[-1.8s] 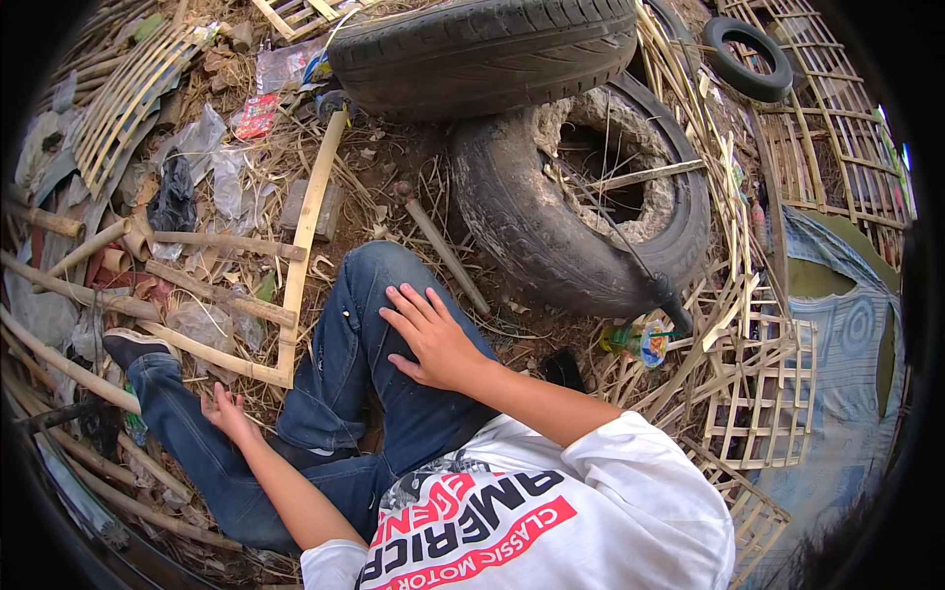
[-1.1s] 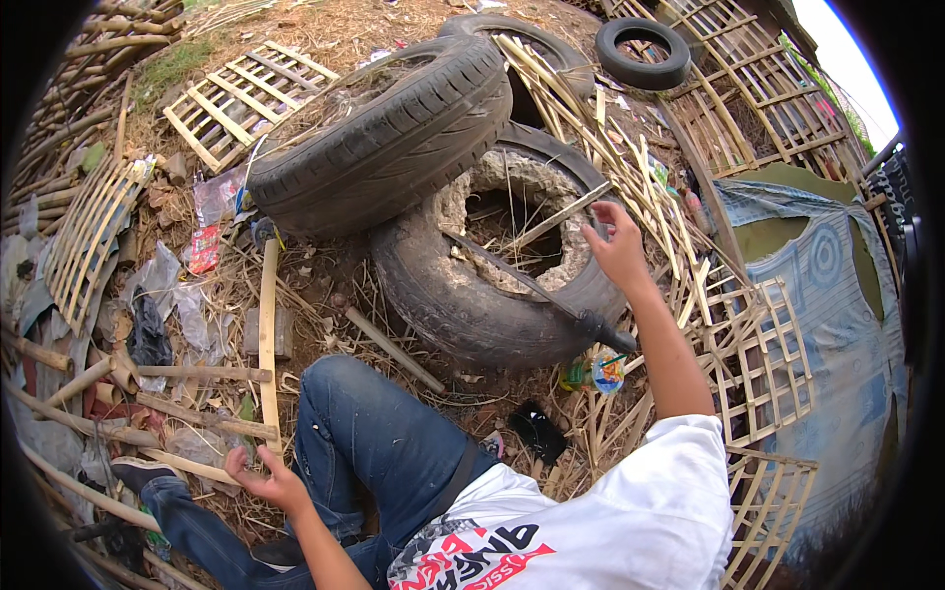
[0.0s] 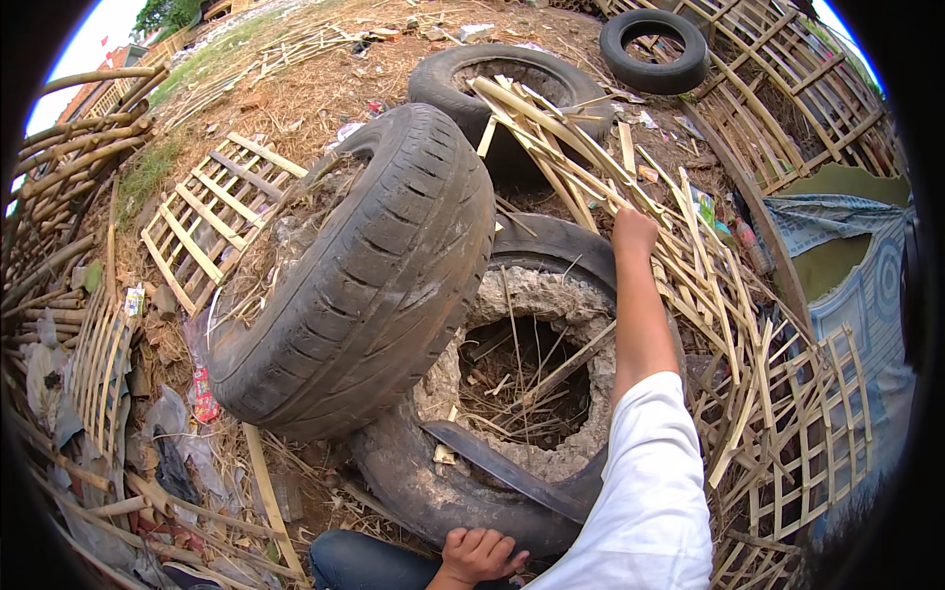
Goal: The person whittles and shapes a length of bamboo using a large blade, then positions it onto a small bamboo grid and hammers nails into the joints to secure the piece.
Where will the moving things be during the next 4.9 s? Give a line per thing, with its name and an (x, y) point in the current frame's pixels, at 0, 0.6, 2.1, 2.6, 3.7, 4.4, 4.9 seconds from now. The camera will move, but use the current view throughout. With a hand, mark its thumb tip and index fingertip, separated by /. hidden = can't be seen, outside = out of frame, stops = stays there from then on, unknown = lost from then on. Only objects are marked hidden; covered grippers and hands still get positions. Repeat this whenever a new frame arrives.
flat bamboo strip: (576, 156) (669, 324) (243, 548) (254, 556) (286, 537) (232, 522) (256, 521)
machete with black handle: (524, 482) (524, 482) (547, 451) (311, 547) (303, 540) (239, 521) (284, 576)
left hand: (525, 548)/(503, 545) (534, 553)/(515, 545) outside outside outside outside outside
right hand: (625, 222)/(622, 226) (719, 353)/(722, 349) (634, 502)/(641, 486) outside (363, 506)/(332, 500) (315, 519)/(292, 507) (309, 529)/(284, 518)

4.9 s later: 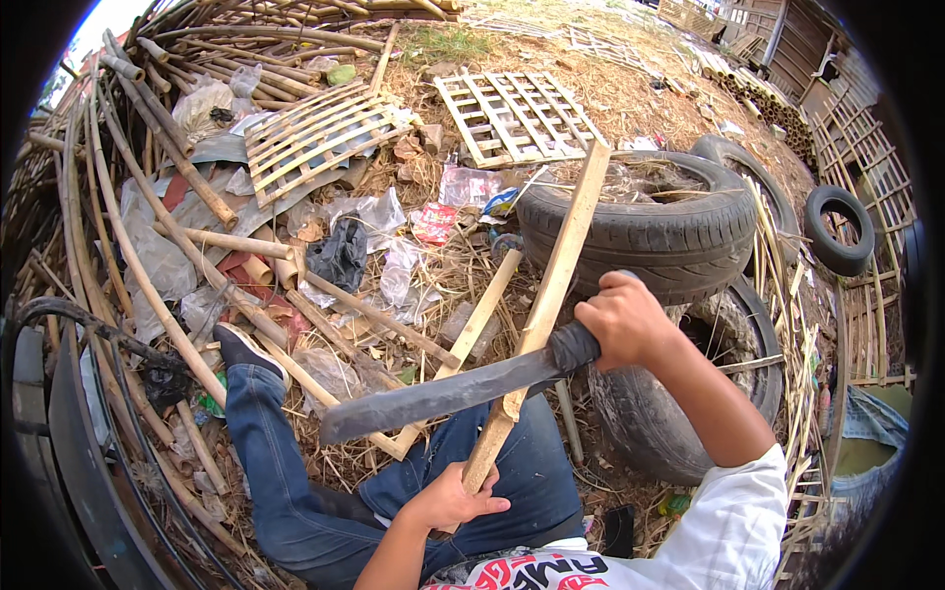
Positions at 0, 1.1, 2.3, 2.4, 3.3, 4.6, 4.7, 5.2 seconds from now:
flat bamboo strip: (543, 313) (469, 335) (473, 354) (473, 356) (491, 352) (506, 358) (523, 359) (473, 342)
machete with black handle: (484, 383) (578, 173) (441, 408) (458, 363) (457, 330) (571, 133) (598, 145) (585, 246)
left hand: (505, 500)/(480, 485) (457, 509)/(434, 496) (449, 545)/(438, 519) (455, 548)/(442, 522) (475, 532)/(454, 512) (469, 547)/(458, 523) (476, 546)/(464, 520) (447, 537)/(439, 511)
right hand: (601, 339)/(601, 316) (666, 220)/(673, 203) (565, 376)/(554, 352) (583, 342)/(579, 317) (577, 317)/(574, 294) (647, 217)/(657, 206) (657, 228)/(667, 220) (567, 400)/(579, 395)

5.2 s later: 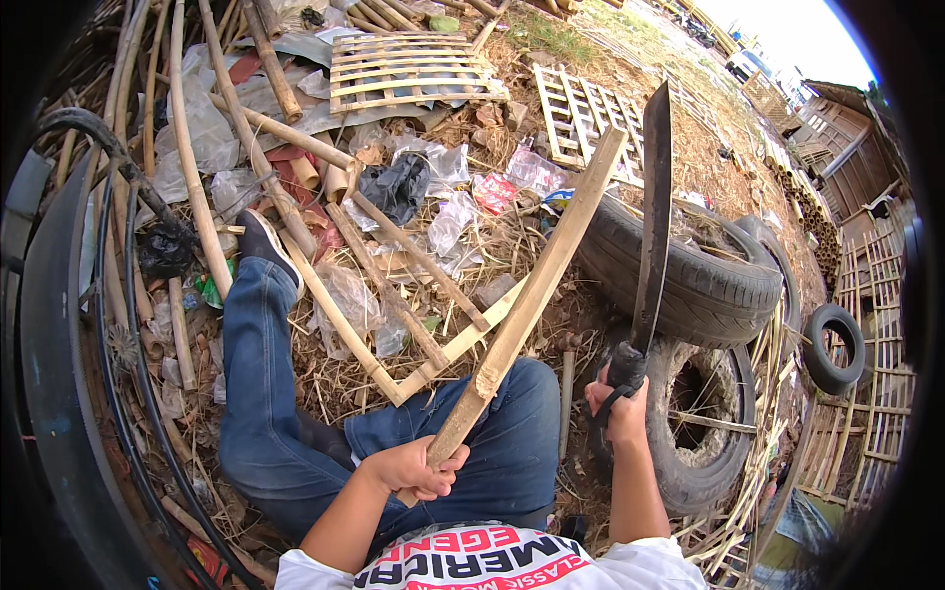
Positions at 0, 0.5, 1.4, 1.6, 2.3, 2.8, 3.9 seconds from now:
flat bamboo strip: (529, 307) (545, 328) (354, 336) (352, 352) (499, 400) (557, 352) (541, 361)
machete with black handle: (651, 258) (607, 275) (577, 304) (598, 312) (764, 292) (490, 344) (515, 324)
left hand: (446, 495)/(438, 466) (443, 508)/(435, 472) (449, 387)/(460, 401) (471, 408)/(483, 400) (421, 433)/(411, 419) (518, 444)/(504, 431) (535, 450)/(509, 435)
right hand: (592, 387)/(603, 386) (586, 427)/(588, 409) (494, 436)/(504, 429) (513, 422)/(530, 410) (696, 369)/(706, 355) (592, 412)/(602, 385) (615, 383)/(622, 361)

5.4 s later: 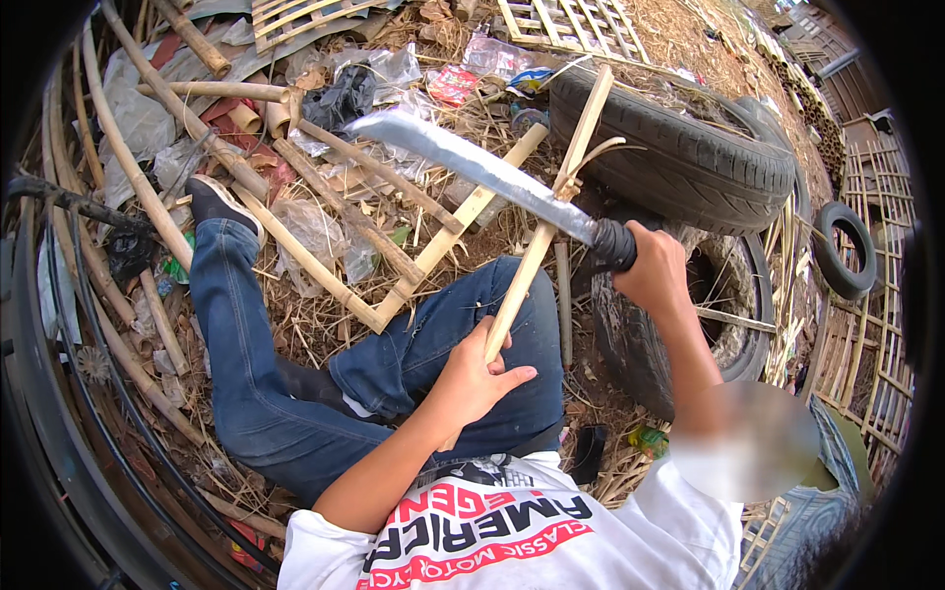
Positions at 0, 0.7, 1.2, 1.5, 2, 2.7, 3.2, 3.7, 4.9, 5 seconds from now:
flat bamboo strip: (532, 261) (538, 256) (533, 271) (542, 278) (524, 278) (491, 272) (421, 251) (380, 206) (433, 65) (432, 66)
machete with black handle: (506, 181) (518, 174) (443, 297) (444, 321) (495, 202) (530, 176) (498, 188) (421, 190) (450, 115) (449, 116)
left hand: (541, 371)/(513, 343) (535, 366)/(509, 339) (508, 413)/(496, 372) (517, 415)/(500, 375) (524, 394)/(515, 356) (488, 394)/(477, 331) (372, 342)/(373, 263) (362, 141)/(375, 199) outside/(388, 22) outside/(394, 24)
right hand: (616, 276)/(620, 248) (618, 271)/(625, 248) (588, 321)/(587, 290) (592, 321)/(591, 293) (613, 283)/(615, 251) (606, 283)/(616, 260) (528, 314)/(536, 304) (463, 310)/(467, 300) (480, 276)/(488, 270) (480, 274)/(486, 269)

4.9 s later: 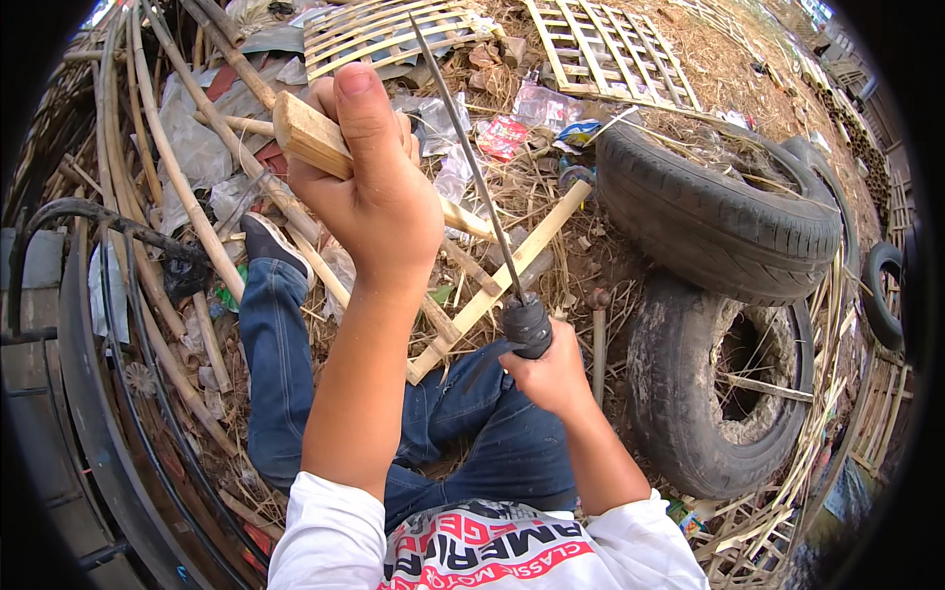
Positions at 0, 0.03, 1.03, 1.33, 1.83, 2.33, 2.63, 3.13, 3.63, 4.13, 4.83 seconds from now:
flat bamboo strip: (413, 192) (412, 195) (433, 210) (434, 199) (467, 230) (462, 230) (435, 244) (411, 237) (400, 323) (356, 373) (413, 151)
machete with black handle: (481, 187) (481, 188) (499, 220) (505, 239) (528, 245) (503, 238) (458, 204) (461, 216) (427, 265) (364, 244) (465, 224)
left hand: (347, 60)/(371, 143) (352, 60)/(376, 145) (403, 83)/(376, 182) (449, 76)/(411, 166) (463, 79)/(409, 176) (389, 96)/(363, 184) (276, 152)/(310, 209) (139, 242)/(216, 298) (134, 405)/(204, 428) (106, 437)/(186, 458) outside/(357, 68)
right hand: (504, 350)/(513, 344) (505, 348)/(512, 342) (509, 329)/(512, 332) (510, 332)/(513, 322) (529, 331)/(531, 332) (509, 350)/(514, 342) (480, 330)/(487, 318) (486, 345)/(493, 326) (492, 390)/(500, 360) (462, 397)/(469, 372) (485, 331)/(488, 319)

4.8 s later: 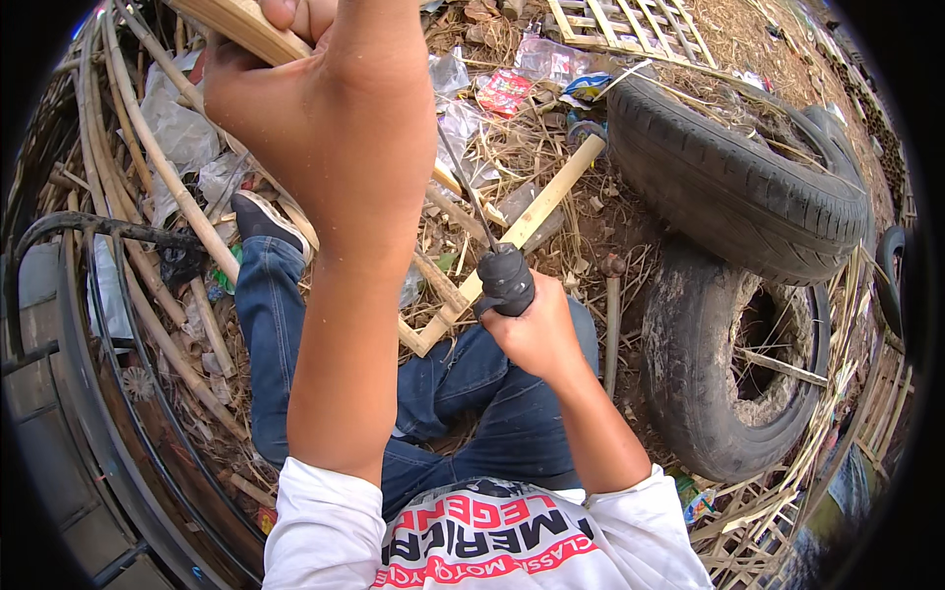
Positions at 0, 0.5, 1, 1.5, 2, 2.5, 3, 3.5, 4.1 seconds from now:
flat bamboo strip: (369, 111) (455, 173) (460, 222) (439, 237) (451, 245) (415, 252) (414, 256) (401, 263) (339, 327)
machete with black handle: (467, 189) (506, 237) (464, 199) (419, 192) (480, 213) (423, 216) (472, 219) (490, 225) (446, 229)
left hand: outside/(281, 14) outside/(311, 50) (232, 94)/(256, 220) (197, 157)/(228, 252) (203, 209)/(243, 291) (145, 272)/(198, 321) (160, 293)/(207, 333) (162, 289)/(213, 342) unknown
right hand: (491, 307)/(495, 293) (515, 320)/(518, 317) (491, 320)/(492, 309) (473, 321)/(472, 307) (496, 322)/(496, 309) (466, 331)/(470, 319) (493, 317)/(497, 314) (503, 304)/(507, 304) (511, 348)/(511, 331)

